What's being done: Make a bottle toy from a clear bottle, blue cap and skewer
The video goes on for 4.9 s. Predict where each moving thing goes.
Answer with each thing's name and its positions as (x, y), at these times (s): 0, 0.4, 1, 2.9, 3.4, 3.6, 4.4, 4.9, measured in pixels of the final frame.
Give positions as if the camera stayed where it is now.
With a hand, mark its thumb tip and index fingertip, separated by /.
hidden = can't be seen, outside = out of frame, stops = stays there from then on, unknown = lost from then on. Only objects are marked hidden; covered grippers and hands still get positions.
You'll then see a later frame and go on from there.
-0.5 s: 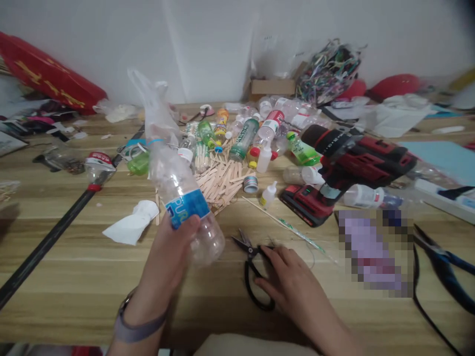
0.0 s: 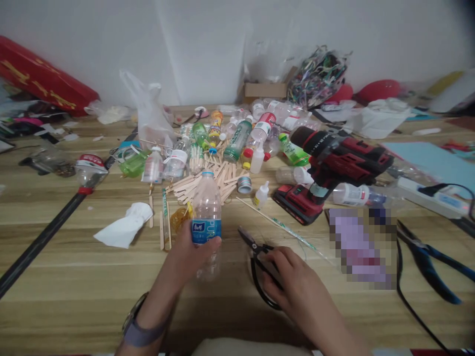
clear bottle with blue label: (206, 223) (214, 217) (211, 219) (213, 222) (219, 226) (227, 232) (234, 233) (254, 230)
black scissors: (260, 263) (276, 273) (239, 250) (240, 244) stops
chopstick in green-printed clear wrapper: (295, 236) (295, 236) (295, 236) (306, 244) (295, 233) stops
left hand: (217, 235)/(206, 228) (223, 232)/(212, 220) (221, 229)/(212, 220) (217, 224)/(212, 222) (226, 231)/(218, 222) (234, 238)/(226, 227) (244, 237)/(231, 224) (199, 203)/(200, 201)
right hand: (270, 271)/(264, 264) (294, 287)/(286, 285) (247, 256)/(247, 259) (322, 250)/(318, 249) (307, 246)/(315, 234) (285, 253)/(283, 238) (261, 249)/(258, 241) (258, 243)/(259, 219)

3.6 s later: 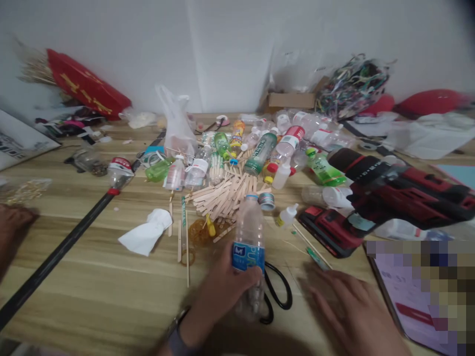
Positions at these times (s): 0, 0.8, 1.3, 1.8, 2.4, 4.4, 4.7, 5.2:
clear bottle with blue label: (249, 255) (256, 258) (277, 256) (275, 261) (272, 268) (242, 280) (229, 278) (238, 277)
left hand: (257, 265)/(246, 247) (269, 266)/(251, 245) (218, 218)/(219, 215) (212, 212)/(210, 217) (219, 207)/(221, 214) (238, 243)/(231, 225) (236, 243)/(233, 228) (247, 245)/(241, 224)
right hand: (318, 293)/(313, 271) (287, 281)/(281, 270) (284, 275)/(283, 244) (279, 281)/(278, 247) (278, 292)/(277, 253) (246, 321)/(250, 257) (288, 263)/(287, 261) (283, 254)/(283, 250)

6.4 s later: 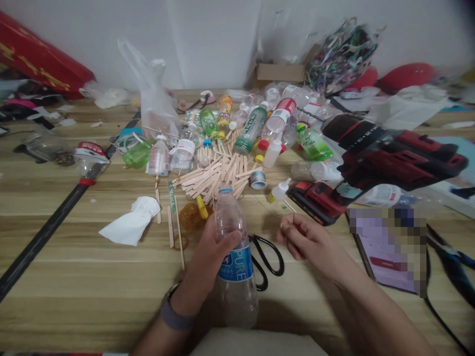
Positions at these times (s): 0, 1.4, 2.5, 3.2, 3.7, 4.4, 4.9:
clear bottle with blue label: (235, 259) (248, 258) (251, 264) (249, 259) (246, 257) (246, 259) (247, 264)
thin rubber band: (281, 237) hidden (256, 246) (283, 252) (275, 249) (261, 246) hidden
left hand: (240, 229)/(229, 211) (234, 231)/(244, 211) (242, 244)/(239, 212) (237, 230)/(242, 215) (234, 227)/(236, 216) (240, 235)/(235, 215) (240, 229)/(240, 222)
right hand: (281, 222)/(281, 234) (261, 240)/(255, 218) (258, 250)/(253, 219) (293, 253)/(279, 239) (283, 253)/(275, 248) (270, 256)/(262, 254) (256, 259)/(241, 243)

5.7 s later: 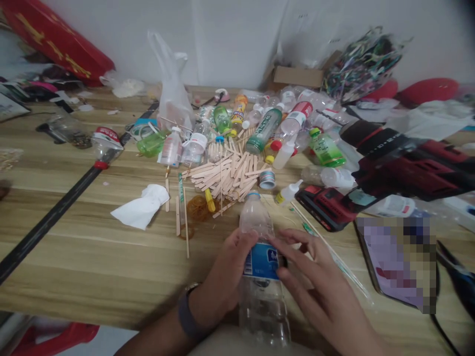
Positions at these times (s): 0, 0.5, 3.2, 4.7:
clear bottle with blue label: (260, 263) (266, 261) (261, 272) (235, 294)
left hand: (264, 229)/(271, 232) (262, 227)/(264, 223) (268, 236)/(274, 234) (250, 266)/(266, 258)
right hand: (282, 263)/(269, 238) (270, 276)/(264, 243) (284, 276)/(275, 245) (333, 256)/(313, 233)

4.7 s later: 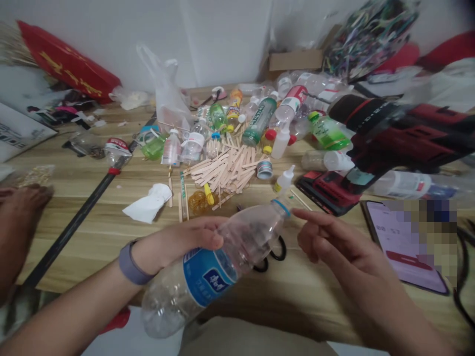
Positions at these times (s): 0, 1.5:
left hand: (227, 243)/(248, 239) (216, 258)/(235, 237)
right hand: (310, 233)/(294, 213) (310, 248)/(292, 227)

